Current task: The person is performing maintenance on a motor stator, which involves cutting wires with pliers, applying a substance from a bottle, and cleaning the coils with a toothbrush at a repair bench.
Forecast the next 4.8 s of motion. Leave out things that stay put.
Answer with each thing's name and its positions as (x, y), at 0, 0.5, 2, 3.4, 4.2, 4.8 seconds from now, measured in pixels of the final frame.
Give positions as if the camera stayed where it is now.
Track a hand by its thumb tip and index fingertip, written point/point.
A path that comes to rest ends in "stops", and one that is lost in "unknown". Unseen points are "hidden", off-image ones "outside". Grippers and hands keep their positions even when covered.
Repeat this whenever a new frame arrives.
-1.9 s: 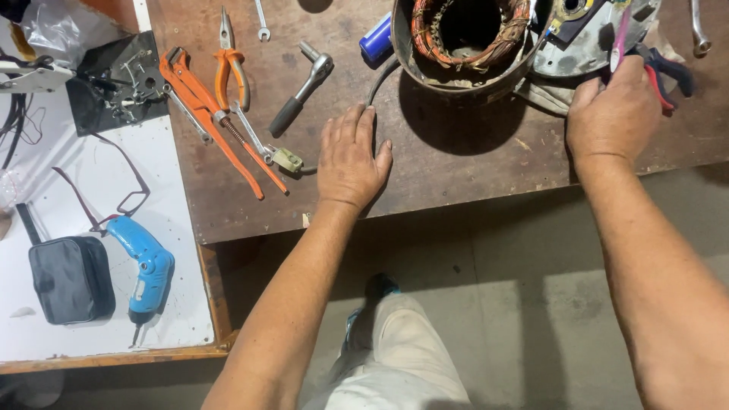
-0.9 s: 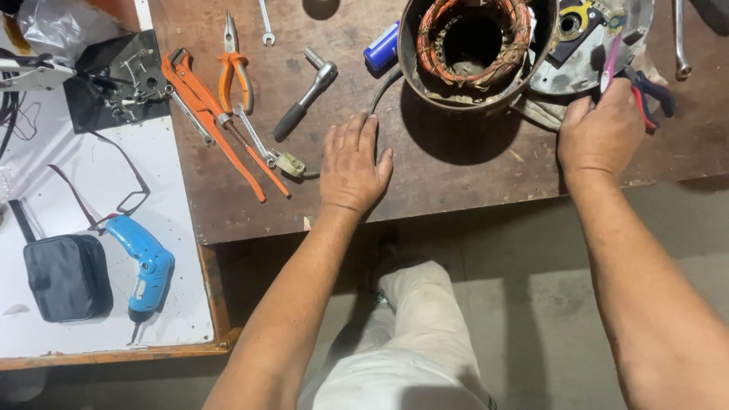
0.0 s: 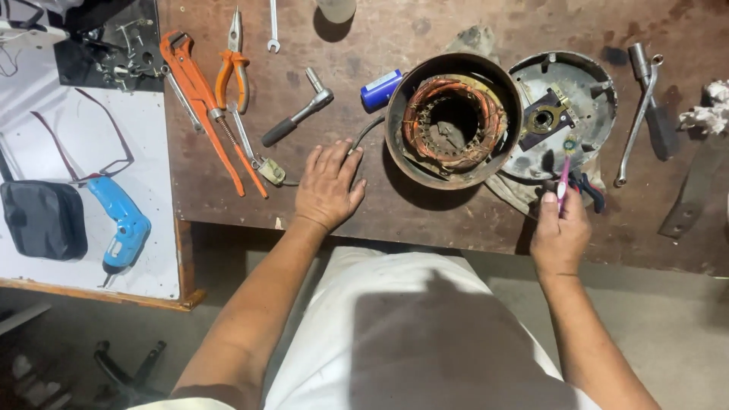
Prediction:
pink toothbrush: (564, 182) (491, 141) (455, 124) (454, 117) (453, 134) (460, 158)
right hand: (552, 194)/(554, 190) (524, 177)/(517, 150) (483, 165)/(474, 138) (479, 147)/(473, 125) (479, 160)/(474, 138) (495, 178)/(488, 157)

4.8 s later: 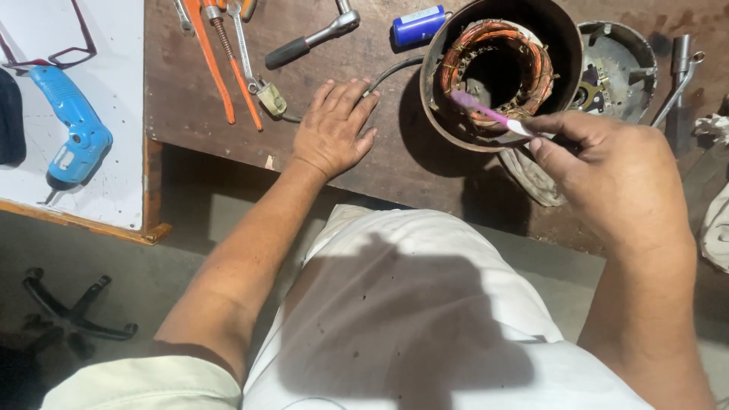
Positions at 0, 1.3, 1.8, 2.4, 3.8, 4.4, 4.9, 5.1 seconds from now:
pink toothbrush: (501, 118) (509, 167) (557, 141) (576, 113) (590, 100) (581, 83) (565, 88) (568, 111)
right hand: (536, 146)/(530, 123) (558, 194)/(545, 176) (602, 160)/(601, 136) (606, 150)/(606, 129) (612, 125)/(605, 110) (604, 125)/(602, 96) (591, 132)/(588, 109) (594, 150)/(584, 136)

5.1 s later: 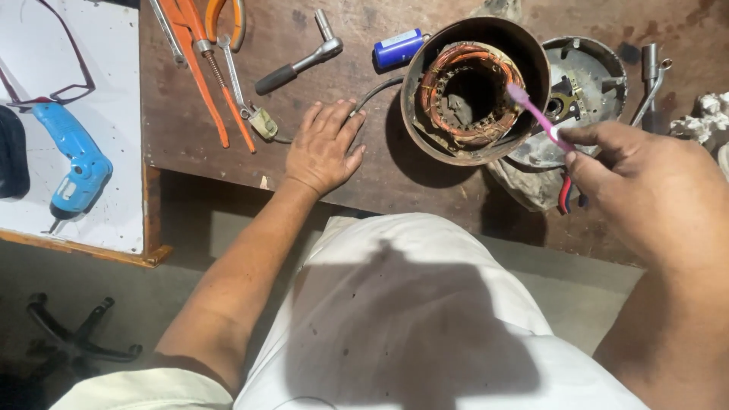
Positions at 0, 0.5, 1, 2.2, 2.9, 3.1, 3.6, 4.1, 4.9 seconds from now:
pink toothbrush: (543, 121) (455, 100) (466, 90) (489, 75) (458, 114) (468, 89) (446, 126) (465, 142) (624, 175)
left hand: (363, 147)/(363, 110) (366, 146)/(365, 110) (366, 146)/(365, 109) (366, 145)/(365, 111) (366, 145)/(365, 109) (366, 145)/(365, 110) (366, 145)/(365, 109) (363, 147)/(364, 111) (369, 129)/(359, 93)
right hand: (569, 157)/(560, 144) (491, 133)/(483, 107) (495, 128)/(490, 101) (505, 115)/(501, 93) (487, 139)/(479, 120) (489, 129)/(487, 107) (481, 149)/(471, 131) (494, 176)/(486, 152) (601, 203)/(620, 185)

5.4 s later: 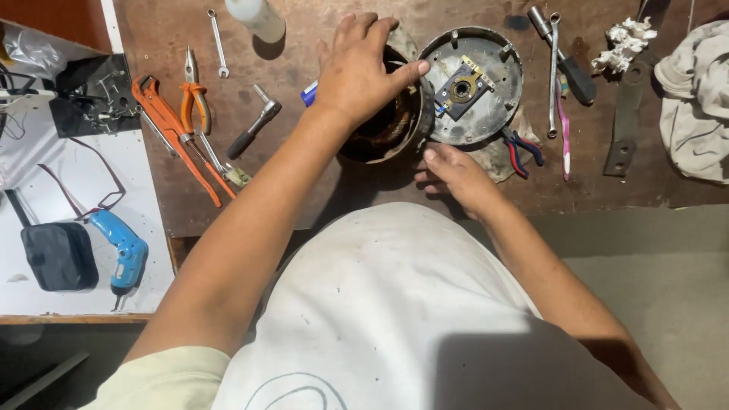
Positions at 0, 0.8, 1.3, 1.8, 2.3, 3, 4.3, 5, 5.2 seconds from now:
rusty motor stator housing with copper coils: (378, 108) (361, 128) (319, 148) (318, 158) (312, 156) (320, 168) (322, 158) stops
left hand: (427, 64)/(392, 29) (342, 109)/(335, 96) (283, 131)/(286, 107) (283, 153)/(274, 119) (273, 164)/(251, 129) (301, 203)/(265, 163) (299, 105)/(299, 79) (305, 119)/(305, 79) (289, 116)/(283, 82)
right hand: (428, 152)/(420, 149) (382, 175)/(405, 167) (354, 197)/(375, 184) (362, 203)/(377, 191) (401, 193)/(402, 187) (368, 116)/(366, 103) (362, 123)/(365, 113) (383, 140)/(392, 127) (408, 154)/(411, 141)

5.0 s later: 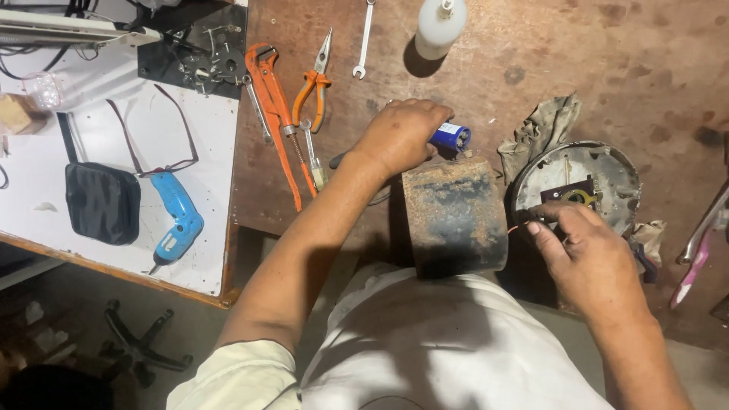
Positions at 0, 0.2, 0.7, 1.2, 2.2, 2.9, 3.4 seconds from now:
blue cylindrical capacitor: (450, 137) (445, 133) (459, 116) (459, 116) hidden hidden hidden
left hand: (432, 156)/(449, 114) (421, 152)/(430, 114) (327, 301)/(319, 280) (261, 338)/(257, 319) outside/(72, 403) outside outside
right hand: (535, 230)/(544, 215) (553, 252)/(556, 235) (569, 237)/(559, 218) unknown

